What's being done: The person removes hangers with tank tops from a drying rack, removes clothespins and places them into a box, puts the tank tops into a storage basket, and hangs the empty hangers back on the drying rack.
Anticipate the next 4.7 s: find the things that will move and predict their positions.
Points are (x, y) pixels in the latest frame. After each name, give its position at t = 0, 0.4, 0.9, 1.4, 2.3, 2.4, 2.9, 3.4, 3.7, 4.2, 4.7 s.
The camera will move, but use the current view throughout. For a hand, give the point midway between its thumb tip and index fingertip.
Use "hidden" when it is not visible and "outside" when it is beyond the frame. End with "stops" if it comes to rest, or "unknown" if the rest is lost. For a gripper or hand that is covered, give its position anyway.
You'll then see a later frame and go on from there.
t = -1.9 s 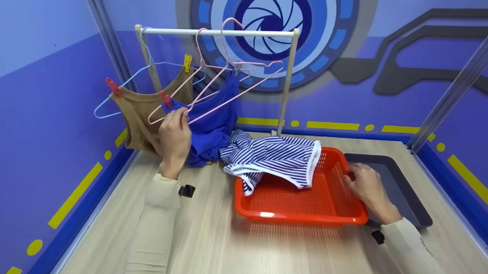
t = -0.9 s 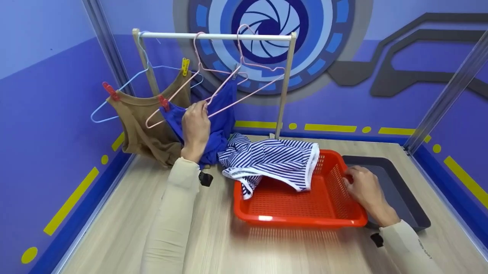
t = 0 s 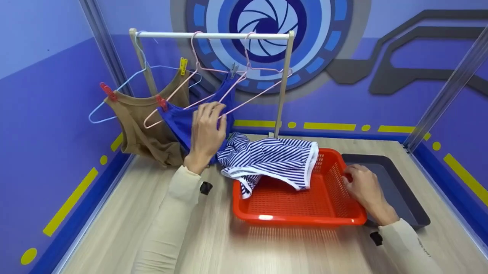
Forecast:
left hand: (228, 114) (242, 137) (240, 159) (238, 165) (260, 168) (261, 172) (261, 161) (261, 150) (254, 153) (246, 154) (252, 146)

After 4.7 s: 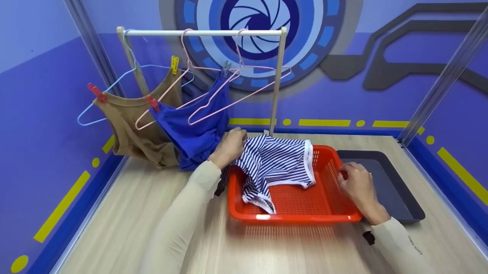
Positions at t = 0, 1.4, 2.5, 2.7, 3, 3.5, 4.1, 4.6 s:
navy and white striped tank top: (269, 164) (273, 168) (279, 174) (282, 179) (280, 181) (278, 181) stops
left hand: (246, 145) (256, 150) (275, 160) (285, 174) (279, 188) (273, 176) (246, 161) (221, 149)

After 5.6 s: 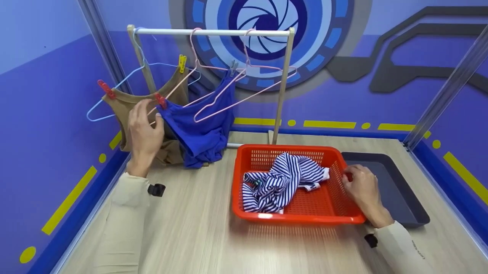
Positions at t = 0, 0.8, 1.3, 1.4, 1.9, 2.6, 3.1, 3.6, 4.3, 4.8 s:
pink wire hanger: (195, 85) (195, 85) (197, 86) (197, 85) (196, 85) (186, 75) (178, 75) (159, 80) (151, 90) (173, 102)
blue tank top: (202, 126) (202, 126) (203, 126) (203, 126) (202, 125) (197, 123) (191, 125) (183, 134) (170, 149) (181, 161)
grey clothespin: (233, 67) (233, 67) (233, 67) (233, 67) (233, 67) (224, 54) (221, 52) (208, 52) (215, 60) (248, 83)
red clothespin: (161, 100) (161, 100) (164, 102) (164, 103) (163, 102) (150, 96) (135, 98) (107, 112) (81, 121) (97, 126)
left hand: (159, 111) (161, 115) (166, 114) (165, 114) (164, 114) (151, 109) (137, 112) (108, 125) (82, 133) (98, 135)

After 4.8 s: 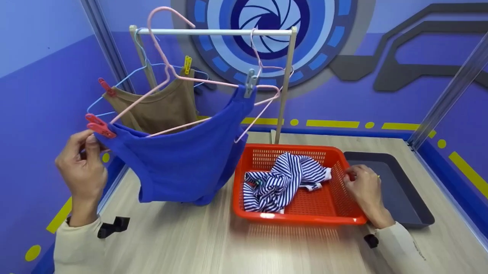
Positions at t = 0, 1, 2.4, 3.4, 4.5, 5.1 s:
pink wire hanger: (175, 103) (250, 138) (307, 124) (308, 149) (305, 156) (305, 156)
blue tank top: (183, 161) (225, 181) (270, 167) (264, 183) stops
grey clothespin: (250, 83) (314, 137) (357, 121) (346, 152) (345, 156) (345, 156)
red clothespin: (100, 126) (169, 140) (242, 127) (255, 146) (252, 158) (252, 158)
left hand: (101, 136) (166, 147) (237, 136) (252, 152) (248, 165) (248, 165)
right hand: (349, 176) (349, 176) (349, 176) (348, 175) (354, 172) (352, 154)

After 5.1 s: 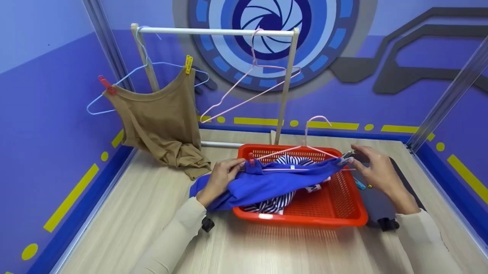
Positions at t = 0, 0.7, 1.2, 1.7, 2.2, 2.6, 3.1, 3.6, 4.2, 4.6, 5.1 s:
grey clothespin: (345, 158) (344, 159) (345, 158) (351, 157) (384, 161) (380, 194) (377, 202) stops
right hand: (352, 156) (349, 159) (351, 158) (356, 156) (382, 162) (384, 194) (378, 187) (357, 176) (310, 162) (282, 161) (255, 160)

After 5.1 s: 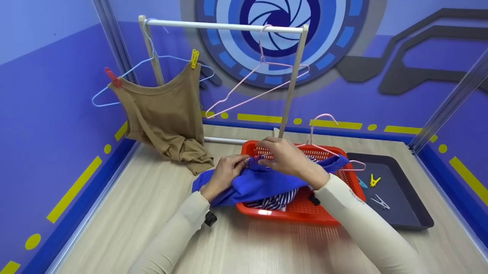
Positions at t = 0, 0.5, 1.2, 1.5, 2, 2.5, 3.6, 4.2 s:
red clothespin: (257, 155) (257, 154) (259, 153) (266, 146) (314, 134) (366, 141) (384, 180) (370, 185)
right hand: (259, 157) (257, 158) (260, 156) (265, 151) (314, 139) (366, 143) (383, 183) (384, 175)

